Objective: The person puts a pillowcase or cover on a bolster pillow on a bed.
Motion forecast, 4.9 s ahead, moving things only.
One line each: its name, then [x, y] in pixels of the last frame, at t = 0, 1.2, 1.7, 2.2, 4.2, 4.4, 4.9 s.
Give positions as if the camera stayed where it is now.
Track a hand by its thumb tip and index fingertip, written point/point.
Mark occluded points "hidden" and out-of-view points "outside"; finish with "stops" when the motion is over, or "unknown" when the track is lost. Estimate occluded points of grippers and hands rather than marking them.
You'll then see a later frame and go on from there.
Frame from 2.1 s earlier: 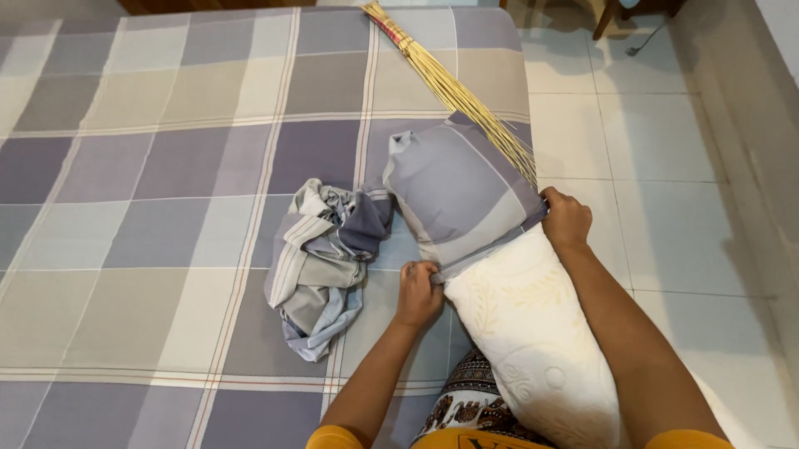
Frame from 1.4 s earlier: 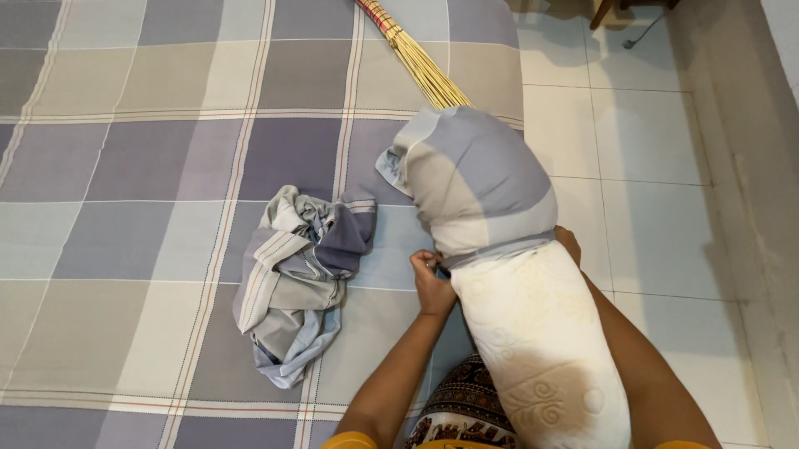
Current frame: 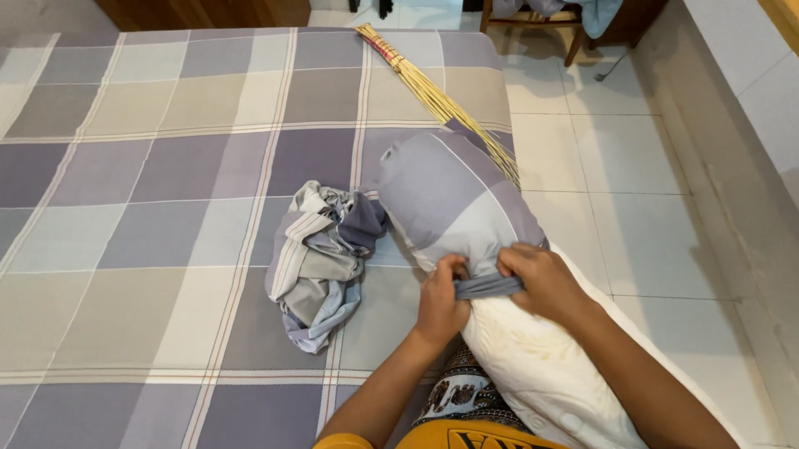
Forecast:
white bolster pillow: [518, 331] [529, 256] [499, 94] [427, 175] [464, 173] [432, 160] [432, 159]
purple-grey checked bolster cover: [459, 210] [470, 108] outside [651, 128] [501, 337] [466, 280] [474, 266]
left hand: [460, 289]/[458, 263] [479, 192]/[439, 165] unknown
right hand: [512, 283]/[509, 273] [566, 153]/[559, 152] [590, 33]/[537, 9] [492, 215]/[451, 189] [510, 266]/[511, 269] [486, 250]/[481, 247] [516, 300]/[527, 239]

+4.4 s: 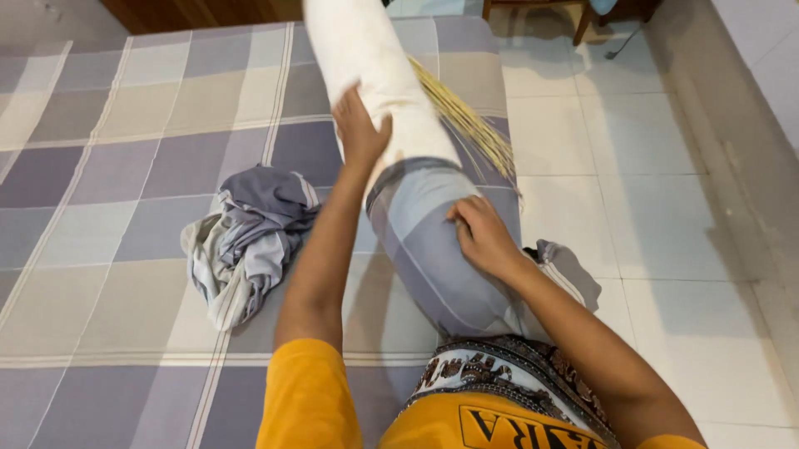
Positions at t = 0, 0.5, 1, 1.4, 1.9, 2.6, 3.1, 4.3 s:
white bolster pillow: [406, 131] [401, 126] [409, 73] [416, 81] [422, 87] stops
purple-grey checked bolster cover: [443, 249] [457, 239] [436, 172] [443, 176] [445, 176] [444, 180] [446, 188] [452, 205]
left hand: [386, 115]/[352, 82] [413, 259]/[408, 253] [404, 177]/[379, 168] [400, 213]/[392, 210] [496, 307]/[488, 277] [450, 258]/[459, 254] [476, 286]/[461, 253] [462, 326]/[475, 313]
right hand: [462, 218]/[457, 216] [496, 269]/[509, 210] [440, 234]/[487, 173] [473, 286]/[487, 245] [487, 259]/[483, 246] [510, 284]/[504, 248] [505, 292]/[499, 282] [574, 289]/[568, 293]

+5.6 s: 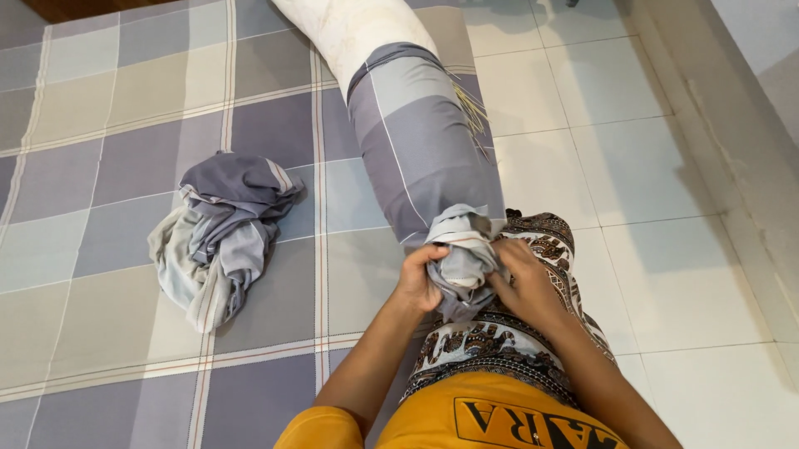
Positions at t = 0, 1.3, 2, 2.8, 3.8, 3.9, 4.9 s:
white bolster pillow: [385, 47] [385, 47] [382, 49] [386, 52] [390, 48] [388, 49] [374, 68]
purple-grey checked bolster cover: [427, 168] [427, 162] [423, 144] [428, 148] [432, 145] [431, 148] [427, 159]
left hand: [445, 250]/[464, 232] [399, 230]/[386, 198] [422, 227]/[405, 164] [418, 235]/[420, 181] [420, 229]/[431, 186] [417, 230]/[425, 193] [382, 203]/[391, 216]
right hand: [489, 277]/[498, 240] [488, 222]/[489, 188] [453, 208]/[454, 206] [432, 232]/[453, 229] [454, 209]/[452, 205] [456, 211]/[452, 205] [443, 212]/[445, 228]

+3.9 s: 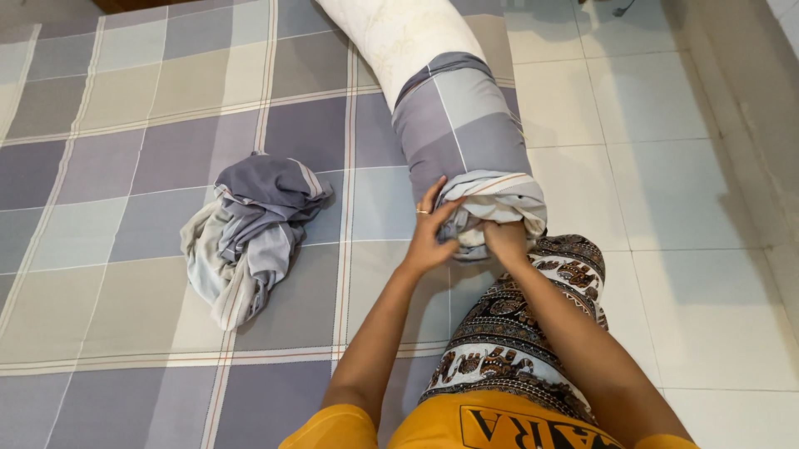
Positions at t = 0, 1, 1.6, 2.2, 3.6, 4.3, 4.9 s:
white bolster pillow: [431, 55] [414, 74] [408, 79] [417, 84] [411, 85] stops
purple-grey checked bolster cover: [466, 156] [461, 166] [452, 165] [456, 192] [451, 180] [453, 182] [455, 187]
left hand: [446, 238]/[457, 201] [411, 209]/[420, 221] [384, 175]/[390, 186] [413, 192]/[399, 185] [481, 215]/[471, 196] [501, 212]/[470, 198] [411, 118]/[390, 128]
right hand: [486, 220]/[482, 214] [474, 221]/[475, 238] [469, 237]/[473, 261] [478, 268]/[478, 269] [484, 229]/[486, 225] [485, 243]/[481, 238] [499, 256]/[501, 262]

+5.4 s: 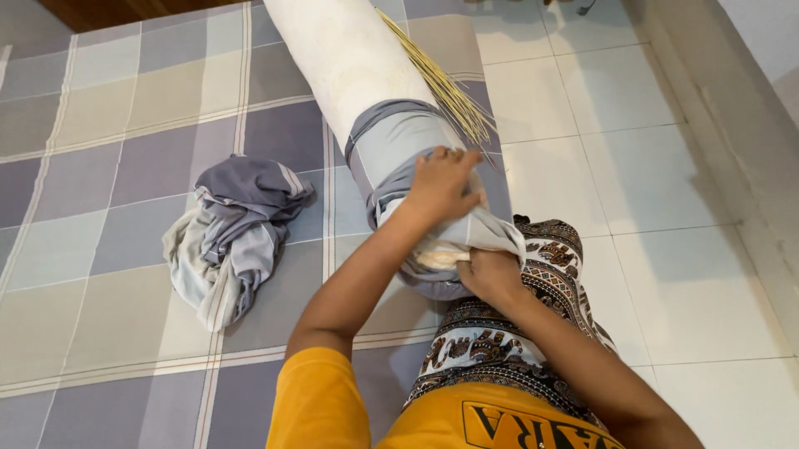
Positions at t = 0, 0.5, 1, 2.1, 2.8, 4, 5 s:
white bolster pillow: [378, 100] [378, 105] [364, 96] [357, 116] [336, 117] [365, 119] [392, 103]
purple-grey checked bolster cover: [418, 187] [407, 186] [410, 174] [412, 195] [378, 204] [395, 205] [422, 192]
left hand: [479, 191]/[472, 153] [452, 184]/[457, 170] [435, 116]/[426, 107] [401, 275]/[411, 275] [352, 292]/[330, 283] [330, 212]/[325, 210] [356, 234]/[354, 219]
right hand: [462, 263]/[471, 258] [434, 263]/[450, 263] [433, 266]/[451, 274] [407, 281]/[453, 278] [422, 252]/[422, 272] [424, 265]/[419, 273] [467, 242]/[462, 281]

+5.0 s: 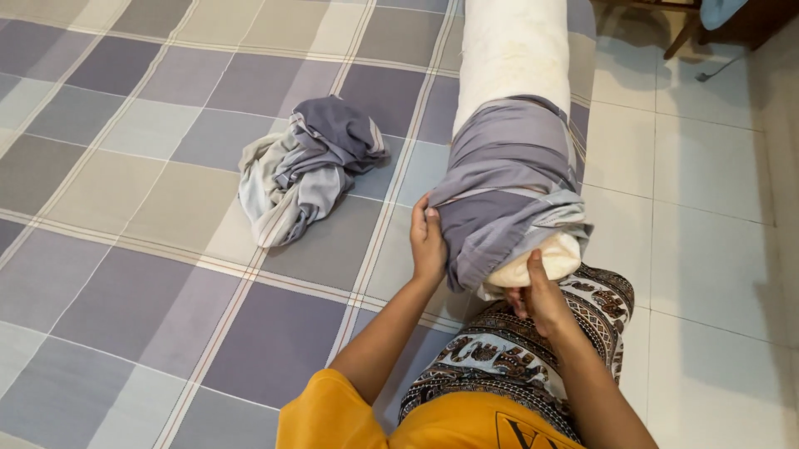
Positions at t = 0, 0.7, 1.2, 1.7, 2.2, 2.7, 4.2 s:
white bolster pillow: [514, 94] [534, 95] [526, 104] [515, 110] [476, 102] [484, 99] [489, 111]
purple-grey checked bolster cover: [509, 190] [512, 185] [517, 202] [507, 211] [471, 201] [471, 200] [487, 208]
left hand: [431, 208]/[431, 193] [432, 162]/[439, 148] [494, 223]/[481, 180] [481, 227]/[470, 208] [429, 226]/[420, 219] [412, 209]/[400, 204] [495, 209]/[467, 175]
right hand: [535, 253]/[515, 289] [510, 279]/[495, 287] [526, 290]/[513, 293] [522, 284]/[535, 274] [495, 255]/[505, 244] [487, 270]/[486, 273] [487, 274]/[486, 282]

